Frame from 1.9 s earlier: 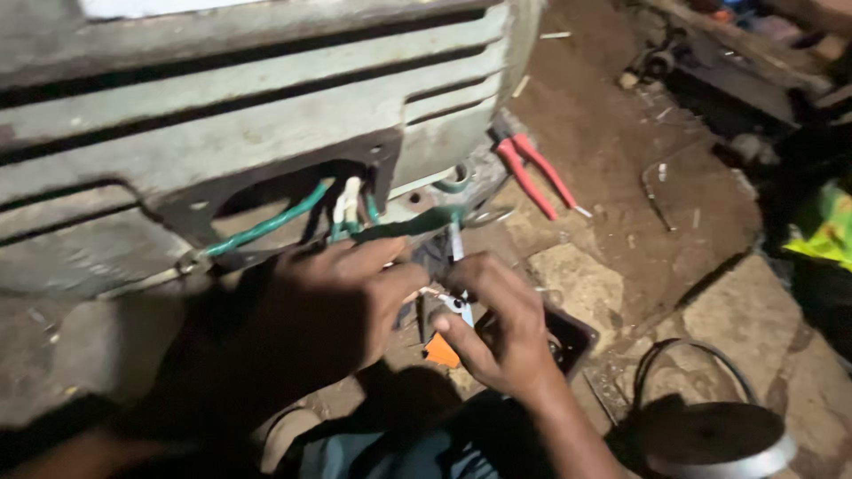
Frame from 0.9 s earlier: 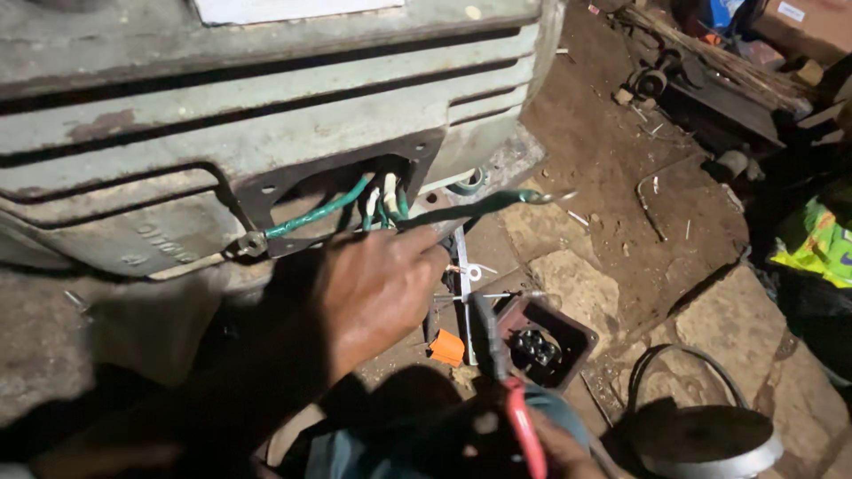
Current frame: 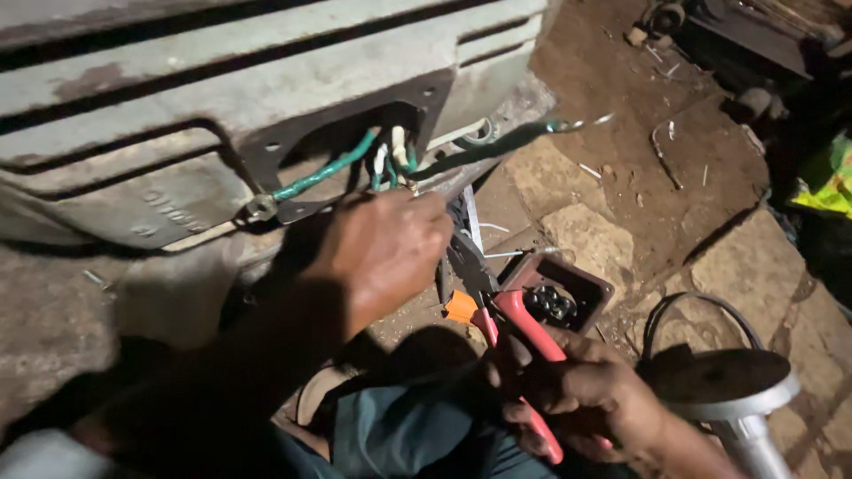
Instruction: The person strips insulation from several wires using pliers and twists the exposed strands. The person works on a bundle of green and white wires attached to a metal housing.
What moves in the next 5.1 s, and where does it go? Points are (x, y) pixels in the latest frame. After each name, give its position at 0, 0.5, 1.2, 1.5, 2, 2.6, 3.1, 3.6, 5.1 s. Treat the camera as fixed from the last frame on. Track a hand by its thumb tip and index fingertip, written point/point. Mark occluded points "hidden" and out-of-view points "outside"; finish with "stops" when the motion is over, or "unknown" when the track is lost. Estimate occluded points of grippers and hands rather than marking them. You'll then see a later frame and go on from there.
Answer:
red-handled pliers: (503, 313) (585, 270) (551, 233) (552, 233) (595, 140) (528, 104) (539, 108) stops
white wire with stripped copper end: (458, 230) (459, 233) (460, 230) (459, 231) (461, 231) (453, 247) (457, 245) (454, 245) (452, 239)
small silver ring terminal: (477, 232) (474, 237) (474, 230) (476, 231) (480, 234) (483, 249) (477, 245) (472, 241) (512, 172)
left hand: (421, 244)/(428, 238) (413, 237)/(424, 232) (422, 229)/(424, 230) (426, 223)/(431, 223) (429, 233)/(428, 239) (434, 260)/(449, 239) (426, 249)/(452, 231) (428, 244)/(450, 237) (440, 252)/(450, 233)
right hand: (559, 402)/(503, 342) (641, 352)/(597, 279) (633, 283)/(590, 230) (624, 261)/(584, 228) (613, 189)/(601, 147) (540, 132)/(553, 110) (479, 262)/(478, 224) (475, 247)/(465, 260) (510, 186)/(512, 177)

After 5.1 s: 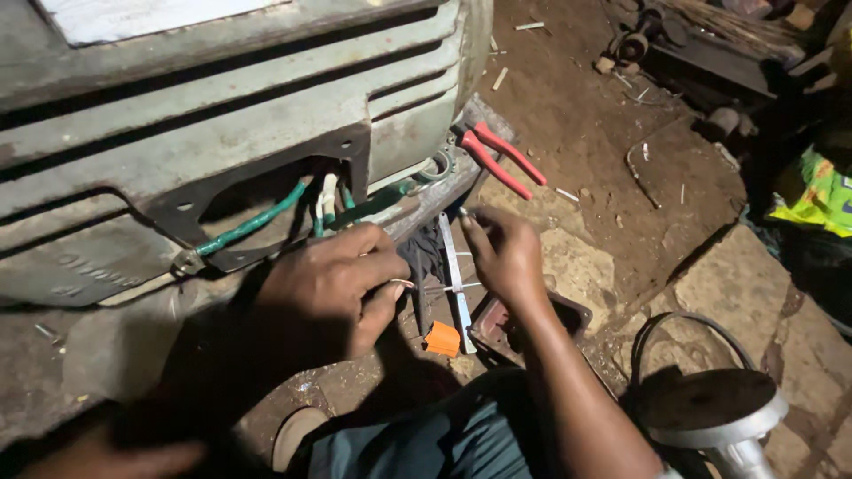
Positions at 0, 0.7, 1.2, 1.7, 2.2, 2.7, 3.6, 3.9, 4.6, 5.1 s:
red-handled pliers: (490, 148) (490, 148) (481, 139) (511, 327) (496, 312) (488, 300) (518, 296) (513, 296) (495, 289) (501, 300)
small silver ring terminal: (463, 212) (456, 181) (451, 160) (451, 160) hidden hidden hidden hidden hidden hidden
left hand: (387, 296)/(398, 277) (370, 289)/(395, 255) (384, 275)/(404, 260) (372, 285)/(395, 273) (379, 278)/(398, 265) (373, 279)/(395, 269) (386, 278)/(385, 274) (387, 280)/(399, 260) (384, 277)/(395, 263) (382, 276)/(398, 260)
right hand: (468, 223)/(471, 213) (422, 197)/(430, 174) (483, 166)/(509, 141) (543, 395)/(515, 333) (549, 365)/(507, 305) (520, 347)/(518, 275) (587, 341)/(538, 292) (579, 335)/(546, 291) (561, 331)/(541, 287) (568, 337)/(529, 291)

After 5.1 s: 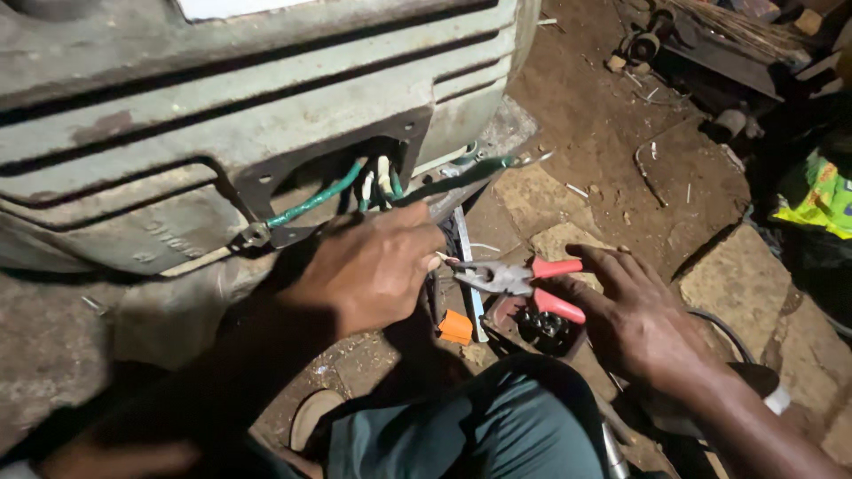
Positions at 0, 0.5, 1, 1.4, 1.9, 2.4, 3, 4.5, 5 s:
red-handled pliers: (535, 283) (550, 267) (547, 264) (547, 264) (544, 259) (544, 268) (541, 260) (530, 276) (520, 279)
left hand: (422, 258)/(437, 242) (433, 261)/(433, 258) (437, 260)/(432, 267) (442, 262)/(433, 271) (440, 256)/(440, 244) (437, 262)/(432, 256) (435, 262)/(431, 257) (409, 266)/(434, 256) (414, 264)/(435, 250)
right hand: (595, 322)/(558, 278) (611, 305)/(589, 263) (624, 290)/(601, 252) (603, 282)/(597, 256) (602, 277)/(593, 244) (613, 302)/(581, 250) (602, 280)/(592, 249) (597, 319)/(570, 274) (571, 328)/(561, 265)

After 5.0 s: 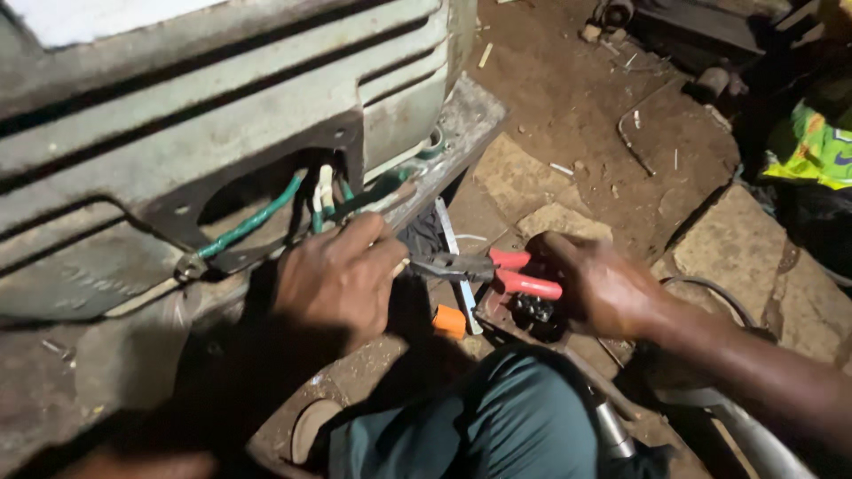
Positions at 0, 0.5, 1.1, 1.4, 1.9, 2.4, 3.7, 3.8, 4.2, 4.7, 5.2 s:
red-handled pliers: (498, 270) (503, 286) (500, 351) (497, 334) (457, 371) (519, 134) (487, 119) stops
white wire with stripped copper end: (403, 263) (407, 263) (392, 282) (392, 279) (393, 279) (405, 265) (404, 267) (404, 267) (411, 263) (414, 262) (404, 265)
left hand: (382, 267)/(403, 251) (391, 273)/(398, 259) (368, 276)/(388, 272) (365, 270)/(392, 271) (368, 278)/(394, 267) (399, 293)/(402, 260) (394, 284)/(406, 271) (392, 282)/(399, 265) (408, 275)/(409, 266) (404, 272)/(414, 256) (396, 276)/(410, 263)
right hand: (557, 314)/(542, 250) (566, 330)/(528, 281) (604, 416)/(514, 386) (599, 397)/(527, 378) (509, 431)/(458, 406) (519, 172)/(526, 161) (435, 274)/(427, 258) (439, 284)/(433, 265) (438, 279)/(434, 268) (431, 274)/(439, 261) (423, 261)/(432, 282)

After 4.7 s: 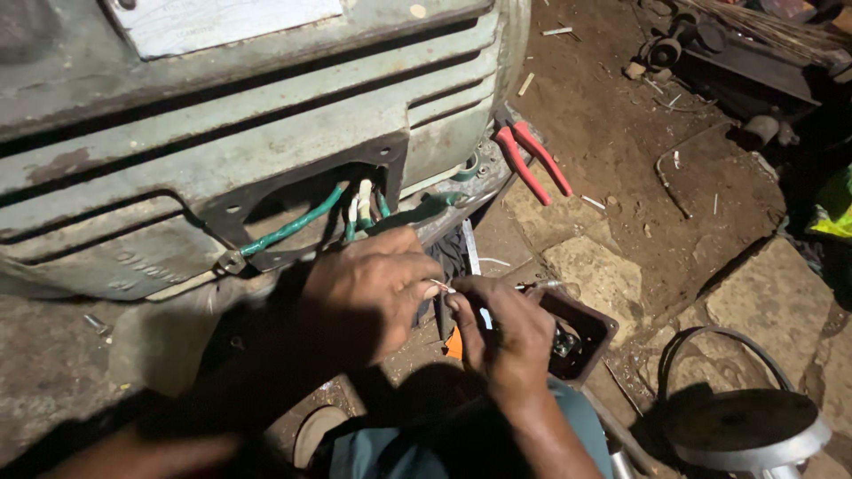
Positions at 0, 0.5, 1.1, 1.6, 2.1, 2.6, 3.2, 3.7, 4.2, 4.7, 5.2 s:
red-handled pliers: (523, 150) (523, 150) (523, 150) (523, 150) (523, 150) (523, 150) (517, 137) (560, 220) (475, 359) stops
white wire with stripped copper end: (437, 283) (426, 285) (415, 281) (421, 277) (429, 276) (434, 279) (437, 274) (444, 259) stops
small silver ring terminal: (451, 290) (443, 291) (432, 292) (434, 280) (452, 285) (480, 222) (456, 186) stops
left hand: (426, 292)/(438, 278) (418, 296)/(433, 284) (404, 299)/(398, 290) (406, 315)/(412, 283) (405, 279)/(416, 269) (411, 282)/(427, 269) (429, 287)/(422, 278) (423, 262)/(428, 255) (427, 264)/(431, 258) stops
right hand: (452, 298)/(461, 285) (446, 283)/(452, 306) (434, 301)/(441, 287) (430, 290)/(431, 294) (451, 288)/(440, 292) (483, 231)/(481, 227) (502, 166)/(529, 140) (547, 288)/(545, 249) (478, 435)/(471, 361) (482, 436)/(474, 360) (485, 432)/(476, 361)

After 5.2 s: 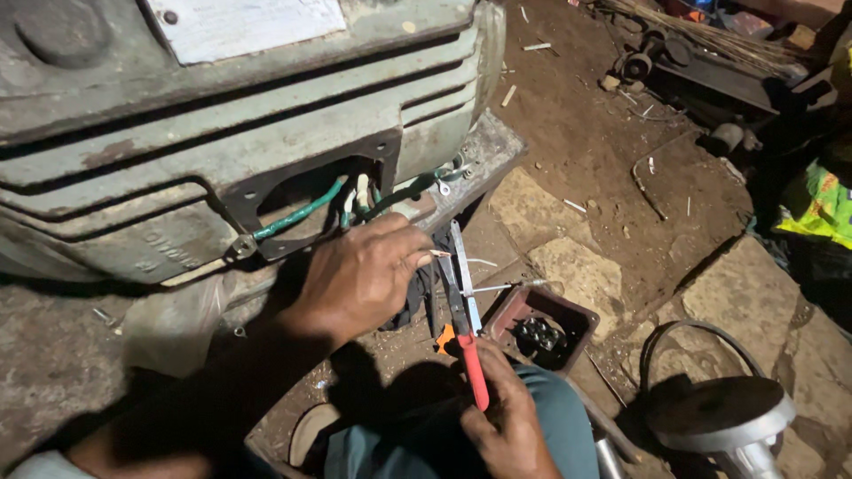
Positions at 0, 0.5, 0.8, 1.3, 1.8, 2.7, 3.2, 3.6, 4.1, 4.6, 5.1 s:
red-handled pliers: (466, 341) (470, 347) (482, 359) (493, 360) (486, 348) (490, 339) (497, 344) (503, 355) (485, 372) (491, 351) (454, 337)
white wire with stripped copper end: (437, 253) (435, 260) (427, 271) (436, 265) (435, 265) (436, 265) (431, 272) (432, 276) (445, 261) stops
left hand: (416, 257)/(425, 252) (401, 261)/(428, 254) (397, 269)/(425, 265) (412, 264)/(432, 253) (410, 265)/(427, 257) (409, 264)/(428, 258) (400, 264)/(428, 264) (390, 261)/(424, 265) (415, 265)/(434, 251) (422, 257)/(439, 248) (427, 260)/(427, 251)
right hand: (476, 416)/(466, 350) (477, 415)/(472, 353) (505, 434)/(490, 369) (529, 440)/(502, 359) (518, 429)/(495, 353) (531, 412)/(494, 345) (552, 421)/(498, 365) (554, 433)/(522, 352) (525, 449)/(492, 369) (516, 445)/(498, 358) (484, 438)/(459, 345)

